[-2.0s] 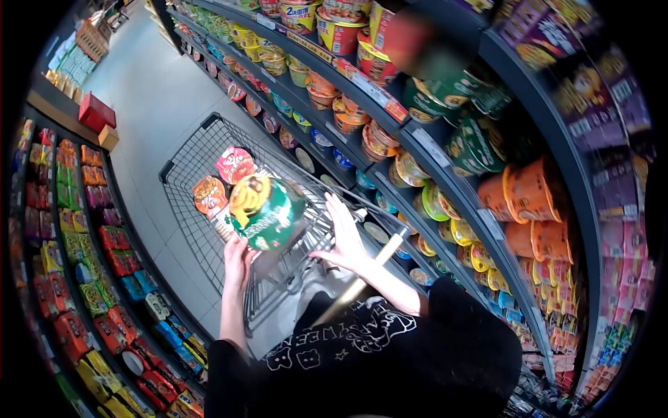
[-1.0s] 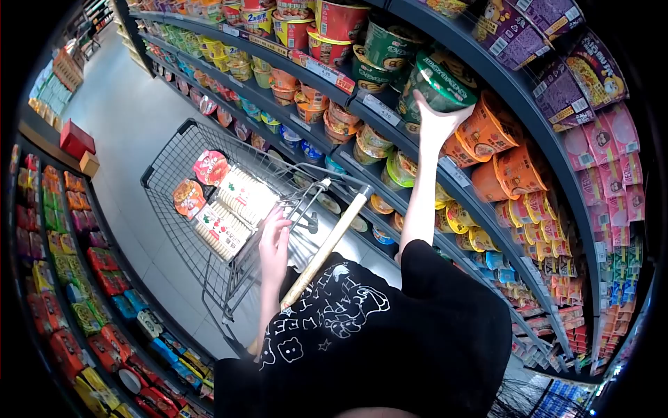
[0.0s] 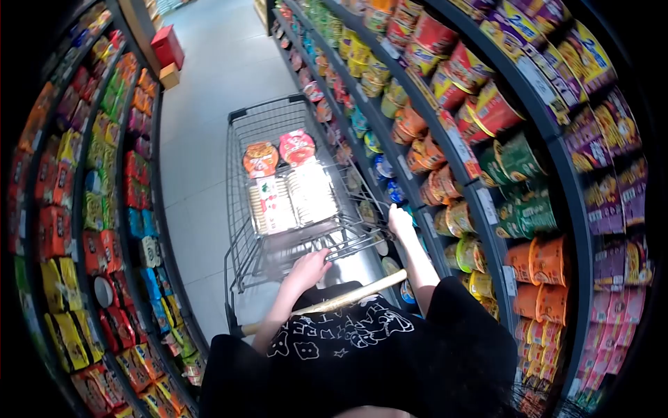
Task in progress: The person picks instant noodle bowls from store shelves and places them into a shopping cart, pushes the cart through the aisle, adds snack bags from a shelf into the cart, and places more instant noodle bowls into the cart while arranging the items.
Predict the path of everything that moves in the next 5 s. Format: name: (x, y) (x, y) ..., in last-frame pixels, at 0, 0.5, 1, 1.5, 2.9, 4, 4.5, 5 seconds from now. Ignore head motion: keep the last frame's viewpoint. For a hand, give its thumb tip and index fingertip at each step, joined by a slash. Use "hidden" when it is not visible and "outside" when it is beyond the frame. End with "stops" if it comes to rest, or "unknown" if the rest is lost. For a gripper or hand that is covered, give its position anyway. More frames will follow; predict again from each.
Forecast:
wire shopping cart: (297, 204) (255, 174) (225, 158) (214, 139) (210, 59) (221, 29) (224, 15) (223, 8)
left hand: (327, 262)/(327, 251) (231, 190)/(239, 186) (166, 185)/(170, 169) (161, 211)/(152, 220) (222, 85)/(215, 95) (207, 63)/(208, 65) (213, 38)/(214, 40) (218, 29)/(219, 31)
right hand: (393, 217)/(394, 211) (329, 206)/(333, 195) (251, 193)/(257, 184) (297, 105)/(286, 94) (256, 67)/(269, 58) (245, 34)/(258, 32) (247, 19)/(260, 17) (246, 8)/(259, 6)

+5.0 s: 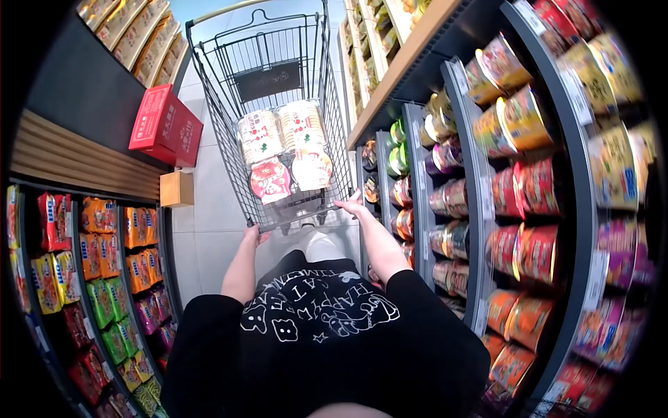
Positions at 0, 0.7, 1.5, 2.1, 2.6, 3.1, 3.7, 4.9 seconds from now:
wire shopping cart: (273, 125) (264, 53) (269, 10) (276, 16) outside stops
yellow chestnut snack bag: hidden (433, 13) (433, 13) (429, 7) outside outside (256, 39) (243, 16)
left hand: (257, 224)/(260, 226) (235, 143)/(236, 146) (223, 92)/(223, 95) (224, 86)/(220, 89) (240, 39)/(227, 36) outside (244, 30)/(243, 32) (252, 23)/(251, 16)
right hand: (331, 202)/(360, 188) (310, 120)/(332, 115) (299, 73)/(314, 73) outside outside outside (312, 17)/(311, 15) outside/(423, 1)

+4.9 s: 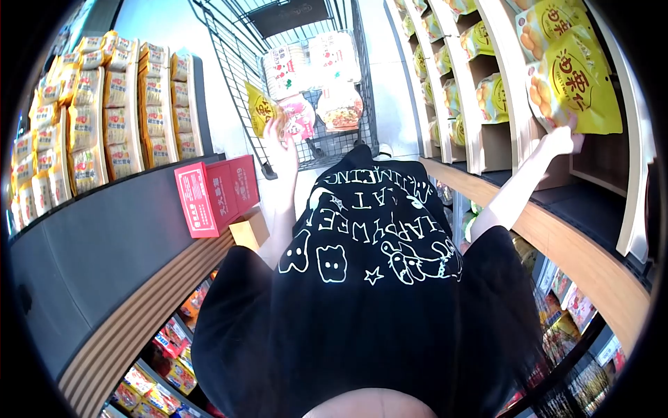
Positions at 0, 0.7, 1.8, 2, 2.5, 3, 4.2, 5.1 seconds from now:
yellow chestnut snack bag: (572, 89) (402, 115) (257, 56) (258, 67) stops
yellow chestnut snack bag: (551, 25) (551, 25) (551, 25) (551, 25) (551, 25) (563, 40) (353, 117) (287, 109)
left hand: (288, 133)/(279, 119) (371, 145)/(368, 115) (255, 66)/(257, 75) (259, 78)/(261, 82) (289, 90)/(291, 89) (347, 143)/(351, 140) (333, 130)/(328, 109) (277, 112)/(271, 113)
right hand: (571, 112)/(571, 112) (437, 117)/(439, 106) (423, 172)/(430, 169) (422, 171)/(428, 168) (497, 116)/(502, 108) (576, 56)/(591, 67) (370, 110)/(360, 99) (368, 139)/(364, 126)

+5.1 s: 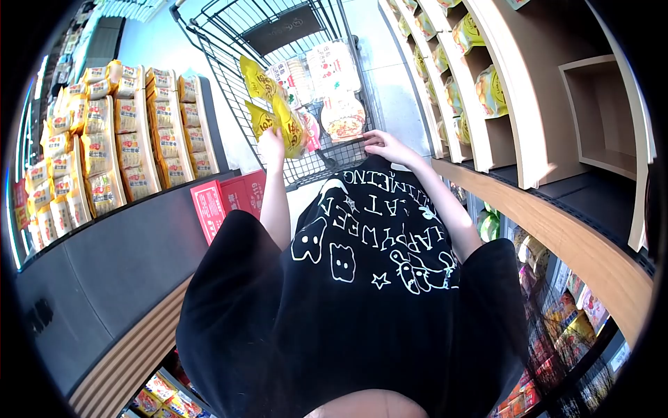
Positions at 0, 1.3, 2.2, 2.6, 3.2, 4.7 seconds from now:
yellow chestnut snack bag: (260, 118) (260, 118) (260, 118) (260, 118) (264, 131) (340, 144)
yellow chestnut snack bag: (288, 125) (366, 129) (543, 1) (543, 9) stops
left hand: (279, 129)/(273, 130) (310, 131)/(311, 118) (301, 141)/(302, 128) (334, 177)/(328, 171) (261, 137)/(260, 138) (293, 104)/(279, 95)
right hand: (366, 148)/(362, 136) (400, 130)/(394, 118) (560, 23)/(554, 24) (551, 52)/(559, 53) (376, 160)/(367, 143) (379, 153)/(372, 143)

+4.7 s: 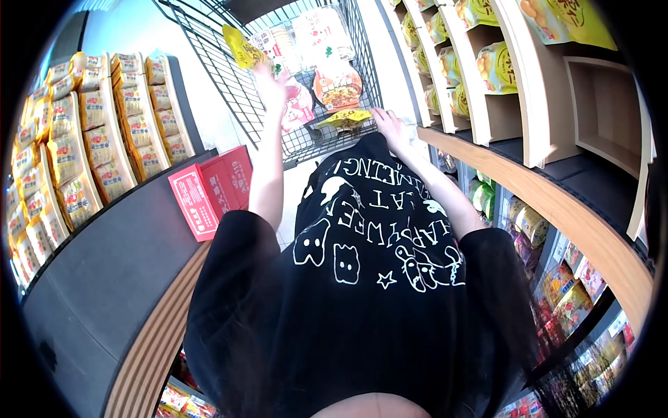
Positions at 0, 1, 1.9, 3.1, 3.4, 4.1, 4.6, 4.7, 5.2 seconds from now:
wire shopping cart: (292, 50) (292, 50) (286, 65) (322, 124) (324, 159) (367, 236) (378, 252) stops
yellow chestnut snack bag: (347, 117) (346, 120) (354, 130) (388, 196) (391, 220) (402, 264) (406, 284) (405, 285) (401, 288)
yellow chestnut snack bag: (244, 49) (300, 139) (316, 137) (334, 196) (341, 219) (362, 271) (384, 324) stops
left hand: (288, 74)/(271, 64) (281, 146)/(286, 139) (318, 154)/(309, 142) (347, 206)/(333, 193) (355, 229)/(343, 218) (376, 278)/(363, 270) (387, 330)/(379, 324) (392, 386)/(388, 387) outside
right hand: (383, 126)/(375, 115) (349, 128)/(345, 124) (357, 143)/(351, 132) (388, 205)/(380, 188) (391, 229)/(386, 212) (402, 267)/(397, 259) (406, 282)/(403, 276) stops

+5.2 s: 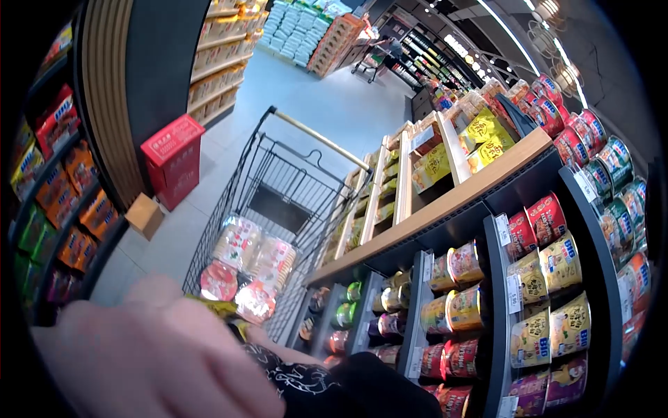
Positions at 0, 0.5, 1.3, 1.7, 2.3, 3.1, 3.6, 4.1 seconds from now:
yellow chestnut snack bag: (240, 329) (243, 330) (243, 330) (244, 331) (247, 331) (264, 322) stops
right hand: (244, 339)/(246, 334) (246, 335)/(247, 332) (246, 344)/(249, 333) (246, 344)/(250, 333) (246, 345)/(250, 333) (464, 405)/(535, 293) outside/(579, 341) outside/(592, 373)

